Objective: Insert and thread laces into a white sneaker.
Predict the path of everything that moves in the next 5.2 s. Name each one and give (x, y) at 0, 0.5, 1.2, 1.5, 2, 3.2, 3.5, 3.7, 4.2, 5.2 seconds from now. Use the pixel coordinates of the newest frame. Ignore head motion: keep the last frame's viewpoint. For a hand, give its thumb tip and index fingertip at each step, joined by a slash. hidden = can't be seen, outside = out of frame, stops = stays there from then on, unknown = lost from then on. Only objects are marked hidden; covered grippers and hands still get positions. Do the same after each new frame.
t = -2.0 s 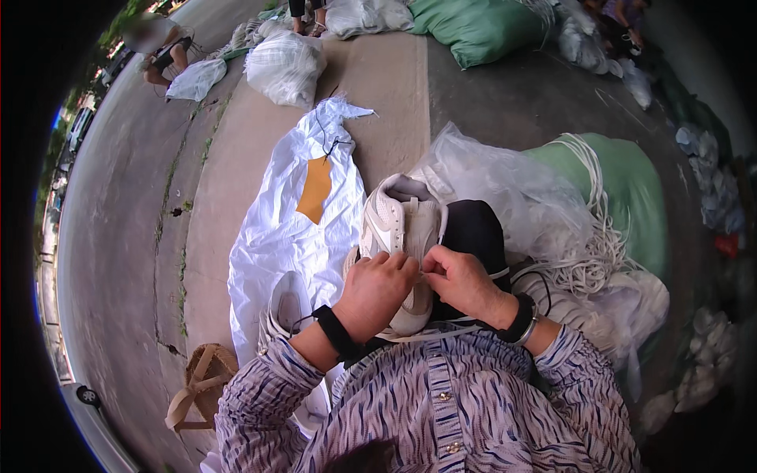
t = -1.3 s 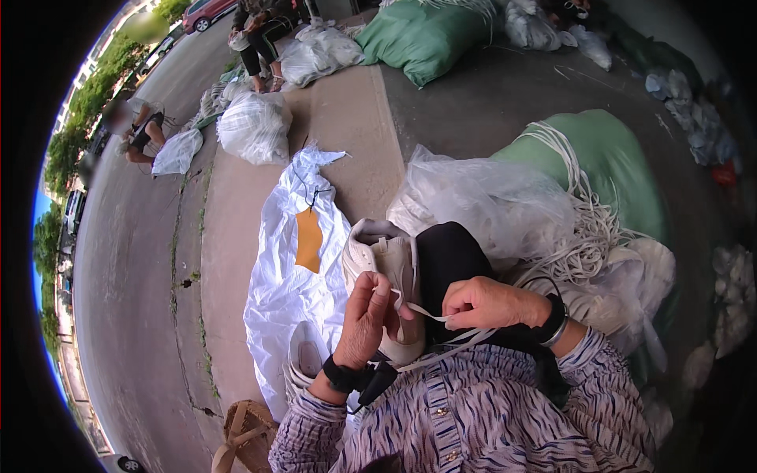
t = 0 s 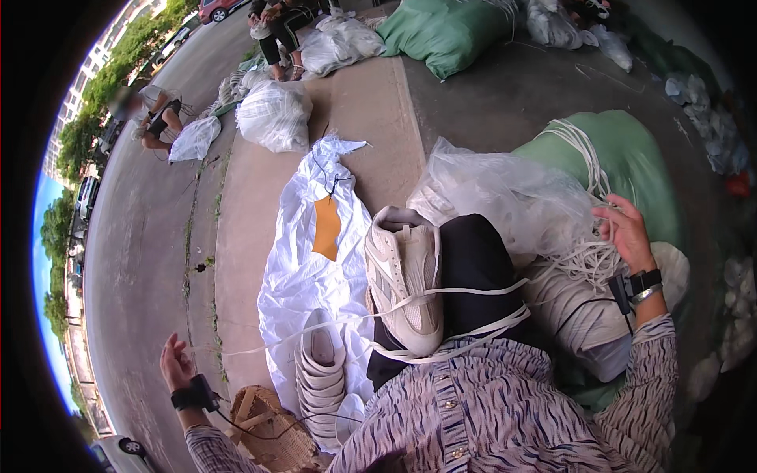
white sneaker: (406, 279) (399, 259) (398, 262) (398, 259) (395, 259) (401, 267) (402, 260) (398, 258) (395, 265) (402, 274)
white shoelace: (426, 292) (434, 301) (436, 313) (430, 312) (421, 285) (433, 287) (433, 275) (439, 294) (458, 272) (427, 294)
left hand: (167, 340)/(173, 333) (423, 280)/(415, 284) (434, 291)/(418, 292) (427, 293)/(415, 293) (424, 285)/(418, 285) (426, 287)/(418, 288) (430, 277)/(424, 271) (420, 264)/(420, 270) (410, 275)/(416, 274) (408, 303)/(406, 305)
right hand: (609, 207)/(606, 197) (444, 294)/(445, 294) (439, 299)/(441, 305) (429, 300)/(428, 309) (432, 288)/(431, 275) (437, 291)/(443, 287) (436, 289)/(440, 283) (434, 282)/(436, 280) (626, 164)/(622, 166) (421, 255)/(416, 262)

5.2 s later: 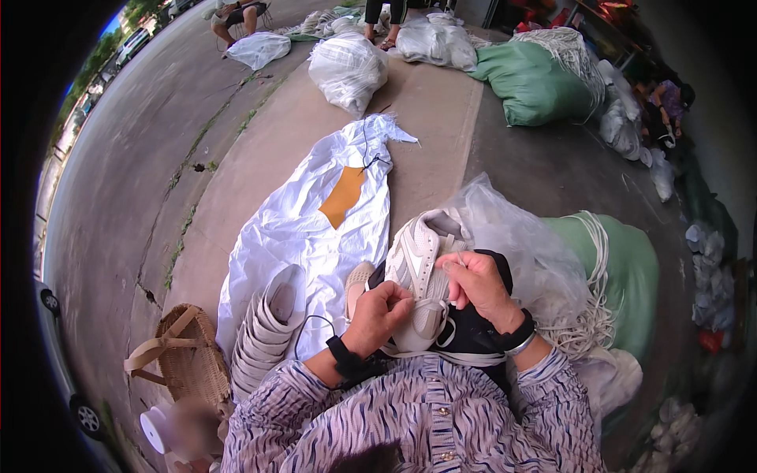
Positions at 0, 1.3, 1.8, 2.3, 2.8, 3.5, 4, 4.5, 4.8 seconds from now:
white sneaker: (420, 274) (419, 269) (423, 265) (424, 300) (424, 300) (430, 275) (431, 275) (453, 272) (453, 272)
white shoelace: (433, 303) (433, 295) (429, 296) (447, 295) (455, 292) (483, 236) (514, 243) (551, 251) (486, 287)
left hand: (410, 302)/(406, 303) (419, 289)/(422, 274) (417, 301)/(421, 289) (451, 239)/(452, 209) (458, 213)/(459, 221) (420, 314)/(440, 264) (426, 312)/(445, 266) (471, 277)/(475, 288) (474, 296)/(471, 297)
right hand: (447, 266)/(437, 270) (422, 294)/(423, 300) (422, 294)/(423, 291) (489, 199)/(490, 204) (488, 198)/(469, 203) (552, 159)/(536, 162) unknown

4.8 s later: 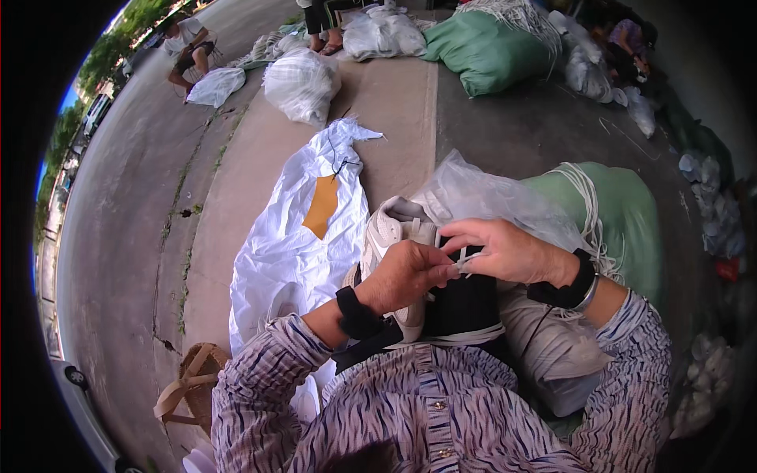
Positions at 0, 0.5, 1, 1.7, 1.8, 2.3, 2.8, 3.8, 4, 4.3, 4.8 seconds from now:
white sneaker: (397, 251) (399, 261) (404, 260) (401, 267) (399, 269) (404, 266) (401, 255) stops
white shoelace: (461, 263) (421, 276) (427, 287) (418, 285) (429, 236) (416, 233) (429, 243) (418, 266) (417, 267) (417, 272) (420, 275)
left hand: (452, 275)/(451, 277) (390, 310)/(381, 303) (408, 296)/(407, 280) (401, 314)/(392, 271) (403, 314)/(394, 272) (400, 314)/(391, 269) (410, 296)/(417, 290) stops
right hand: (469, 259)/(450, 233) (430, 295)/(437, 300) (442, 305)/(457, 310) (416, 219)/(429, 238) (434, 165)/(443, 189) (423, 159)/(440, 188) (443, 262)/(449, 270) (432, 288)/(432, 282) (425, 296)/(428, 287) (424, 296)/(427, 287) (429, 291)/(431, 283)

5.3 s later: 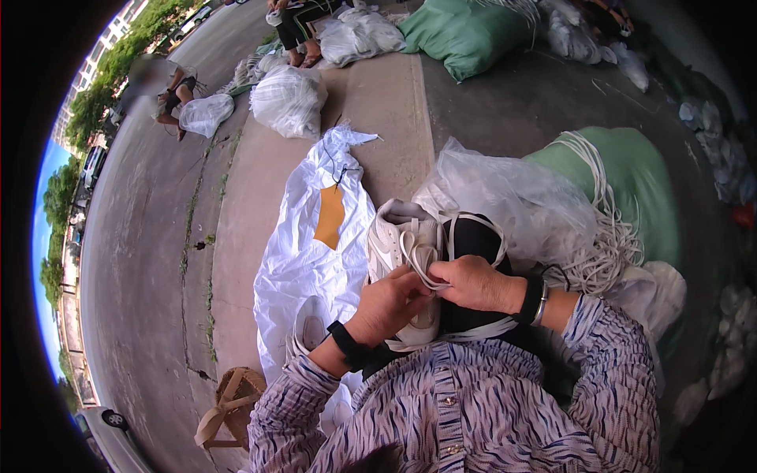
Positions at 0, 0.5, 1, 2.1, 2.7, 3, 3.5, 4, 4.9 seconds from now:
white sneaker: (405, 258) (407, 260) (404, 265) (410, 293) (407, 270) stops
white shoelace: (423, 270) (436, 237) (386, 235) (412, 257) (422, 268) (413, 284) (412, 280) (420, 287) (419, 287)
left hand: (424, 301)/(423, 294) (427, 308)/(429, 299) (419, 324)/(427, 309) (421, 277)/(416, 267) (265, 247)/(273, 245) (173, 299)/(175, 302) (303, 252)/(307, 239) (388, 296)/(388, 309) (399, 285)/(399, 295)
right hand: (438, 290)/(436, 283) (440, 175)/(445, 196) (340, 179)/(371, 188) (396, 236)/(410, 202) (571, 209)/(578, 225) (601, 262)/(604, 265) (473, 237)/(454, 220) (452, 274)/(451, 276) (446, 281)/(450, 280)

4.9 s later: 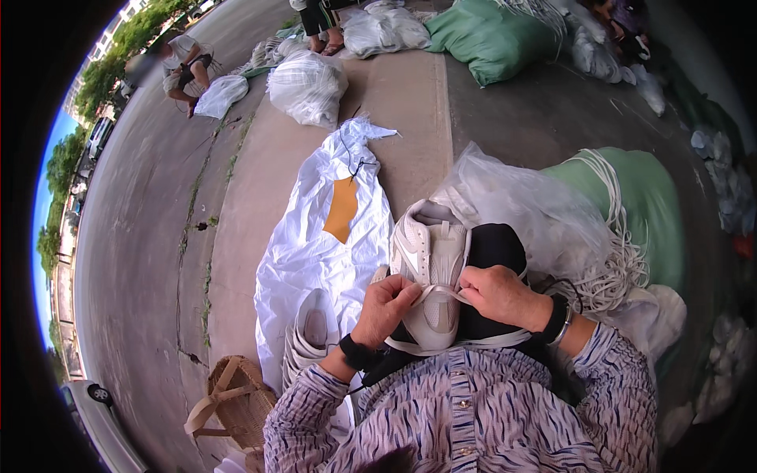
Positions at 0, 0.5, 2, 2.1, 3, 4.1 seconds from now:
white sneaker: (429, 272) (431, 262) (417, 232) (418, 228) (423, 238) (432, 270)
white shoelace: (438, 290) (445, 286) (454, 284) (455, 284) hidden (440, 276)
left hand: (418, 287)/(416, 297) (424, 283)/(416, 281) (450, 246)/(447, 245) (454, 250)/(450, 248) (439, 241)/(436, 244) (207, 243)/(207, 238)
right hand: (465, 286)/(469, 285) (468, 282)/(467, 282) (461, 280)/(456, 275) (462, 279)/(457, 274) (464, 283)/(464, 277) (649, 204)/(643, 201)

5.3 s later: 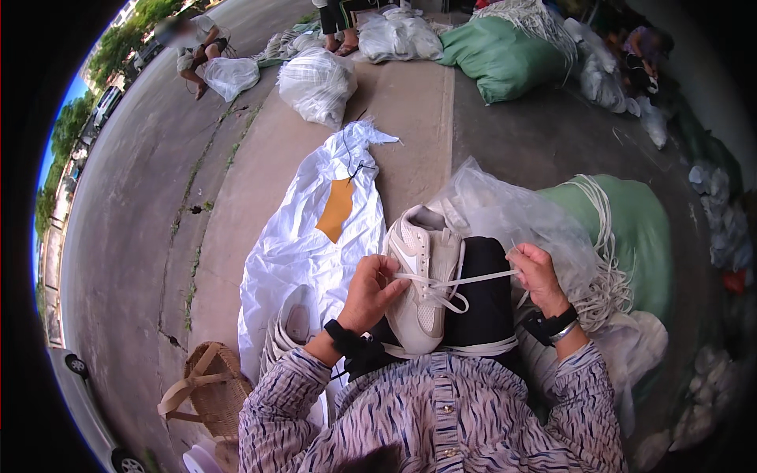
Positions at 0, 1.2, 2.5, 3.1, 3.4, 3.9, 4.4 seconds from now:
white sneaker: (421, 278) (419, 275) (419, 275) (419, 275) (421, 271) (417, 292) (421, 299)
white shoelace: (447, 284) (423, 286) (427, 293) (429, 288) (435, 288) (447, 281) (447, 285)
left hand: (408, 283)/(394, 272) (316, 236)/(317, 239) (399, 286)/(397, 292) (408, 278)/(405, 289) (413, 274)/(403, 275) (428, 270)/(427, 264) (431, 265)/(432, 260)
right hand: (508, 253)/(507, 261) (485, 298)/(485, 301) (455, 287)/(462, 290) (455, 285)/(458, 283) (457, 283)/(457, 282) (462, 276)/(463, 276) (456, 276)/(456, 272)

